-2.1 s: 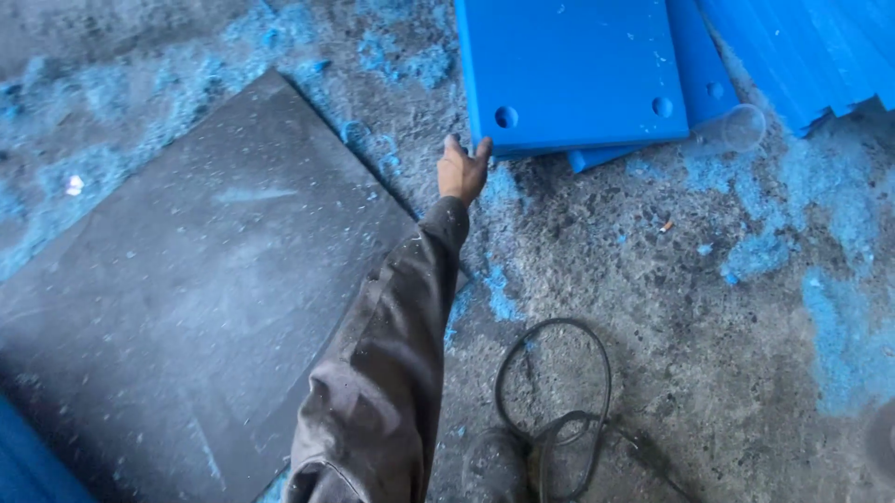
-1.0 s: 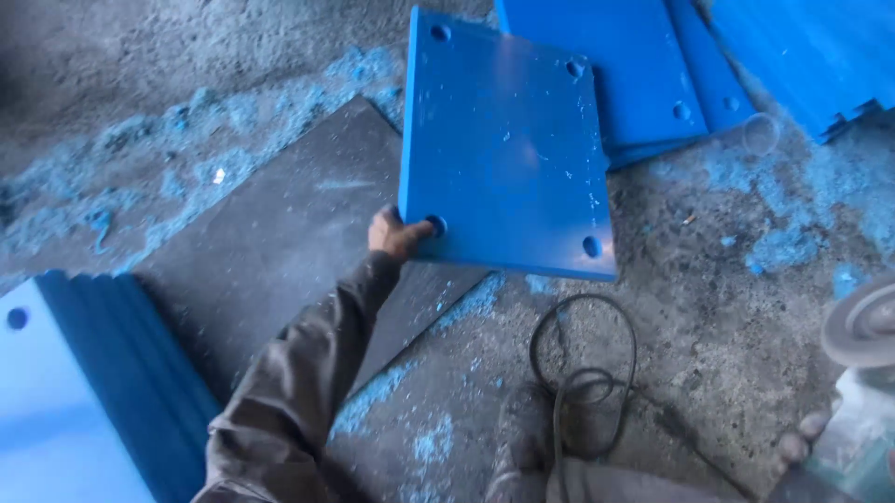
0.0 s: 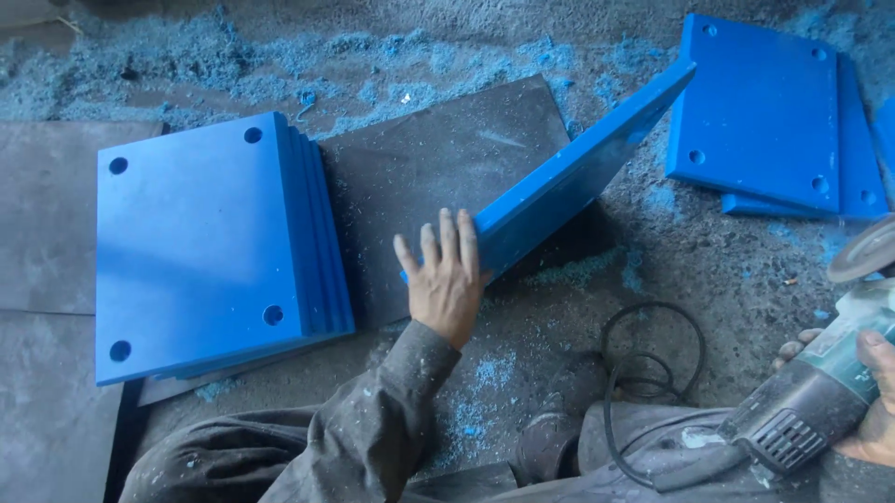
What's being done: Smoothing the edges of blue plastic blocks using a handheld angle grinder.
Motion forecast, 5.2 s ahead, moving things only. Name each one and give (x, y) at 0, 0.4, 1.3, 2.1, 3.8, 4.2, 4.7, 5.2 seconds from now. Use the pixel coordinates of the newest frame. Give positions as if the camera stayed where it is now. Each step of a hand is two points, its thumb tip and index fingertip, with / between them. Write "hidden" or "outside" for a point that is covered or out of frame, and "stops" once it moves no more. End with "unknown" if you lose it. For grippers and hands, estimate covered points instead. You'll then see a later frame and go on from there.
blue plastic block with four holes: (559, 182) (512, 230) (514, 196) (508, 191) (525, 179) (495, 204) (431, 237) (601, 187)
corded angle grinder: (839, 356) (867, 375) (810, 288) (459, 285) (825, 197) hidden hidden hidden
left hand: (483, 272)/(457, 217) (634, 149)/(646, 98) (438, 281)/(411, 259) (446, 288)/(426, 271) (439, 286)/(402, 262) (430, 297)/(402, 275) (383, 268)/(338, 242) (548, 210)/(530, 146)
right hand: (862, 333)/(806, 338) (874, 373)/(825, 368) (787, 288)/(795, 272) (470, 337)/(479, 258) (804, 168)/(827, 144) unknown

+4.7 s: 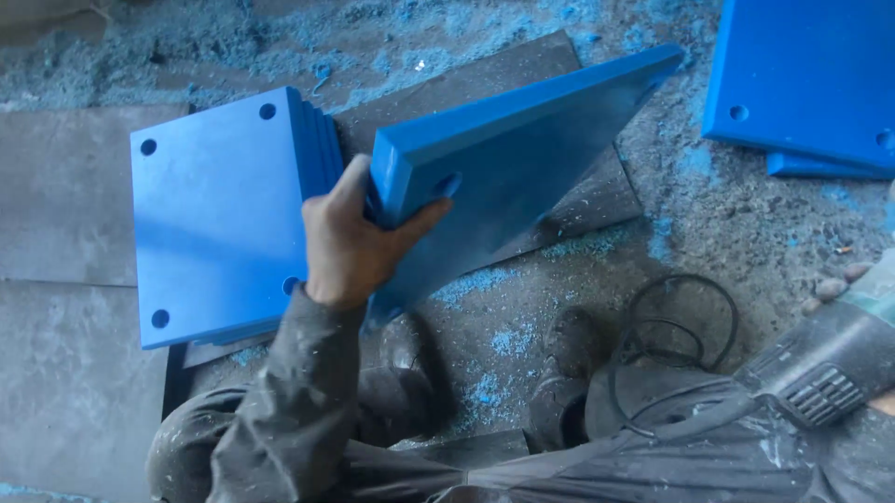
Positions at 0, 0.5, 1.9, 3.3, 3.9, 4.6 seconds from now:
blue plastic block with four holes: (510, 168) (697, 133) (550, 182) (519, 192) (533, 181) (532, 180)
corded angle grinder: hidden hidden outside (765, 83) (880, 28) (868, 32)
left hand: (450, 203)/(405, 173) (628, 158)/(620, 80) (448, 242)/(401, 217) (442, 233)/(408, 225) stops

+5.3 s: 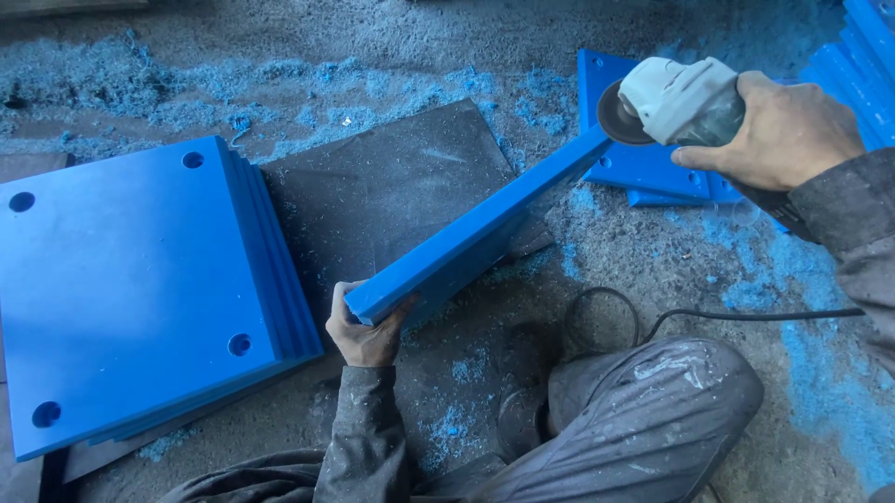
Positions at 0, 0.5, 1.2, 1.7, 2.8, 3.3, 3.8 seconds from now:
blue plastic block with four holes: (475, 231) (455, 236) (513, 178) (506, 169) (500, 229) (484, 238) (494, 266)
corded angle grinder: (688, 106) (555, 175) (456, 237) (437, 244) (744, 172) (757, 238) (556, 146)
left hand: (409, 294)/(375, 286) (412, 281)/(378, 277) (415, 283)/(381, 276) (404, 286)/(372, 283) (427, 307)/(382, 293) (420, 313)/(362, 298) (445, 324)/(404, 311)
right hand: (684, 159)/(754, 96) (579, 234)/(613, 159) (490, 297)/(505, 211) (481, 305)/(489, 224) (730, 179)/(733, 168) (794, 231)/(735, 229) (560, 214)/(533, 155)

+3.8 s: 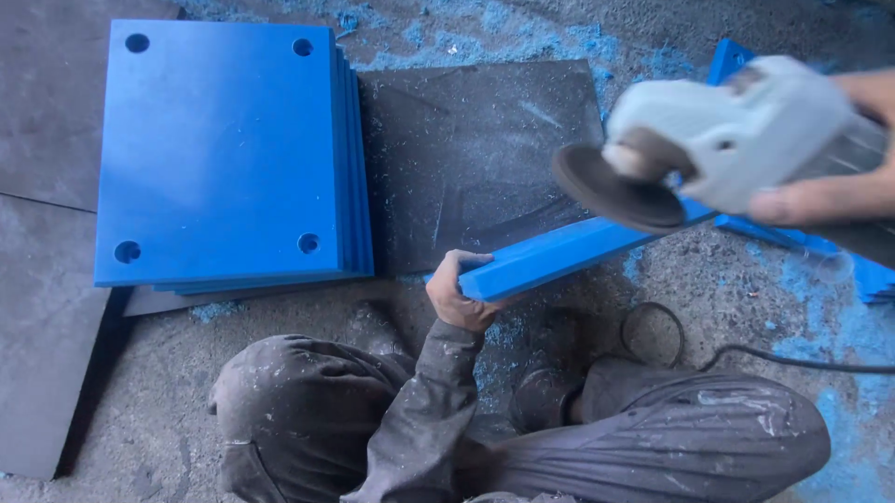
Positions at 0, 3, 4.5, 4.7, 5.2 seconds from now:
blue plastic block with four holes: (594, 245) (571, 194) (484, 222) (568, 203) (614, 175)
corded angle grinder: (755, 140) (766, 163) (586, 189) (729, 160) (506, 210)
left hand: (521, 285)/(480, 258) (447, 236)/(414, 215) (449, 240)/(418, 229) stops
right hand: (728, 219)/(708, 141) (737, 218)/(809, 173) (595, 247)/(645, 181) (712, 216)/(791, 172) (527, 264)/(569, 195)

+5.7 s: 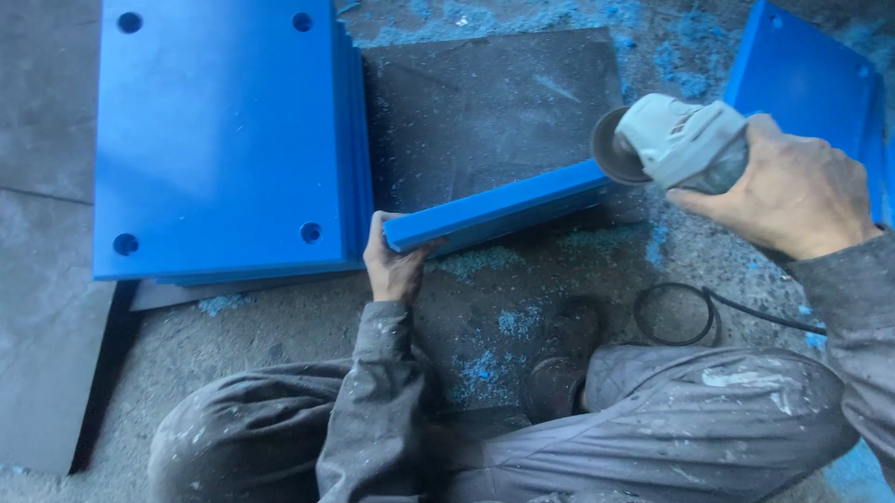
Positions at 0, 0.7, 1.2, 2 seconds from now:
corded angle grinder: (688, 145) (713, 157) (732, 148) (855, 136)
left hand: (441, 239)/(411, 226) (429, 239)/(401, 224) (431, 237)/(405, 225) (419, 237)/(393, 223)
right hand: (679, 203)/(755, 149) (705, 211)/(778, 171) (730, 199)/(805, 157) (814, 188)/outside

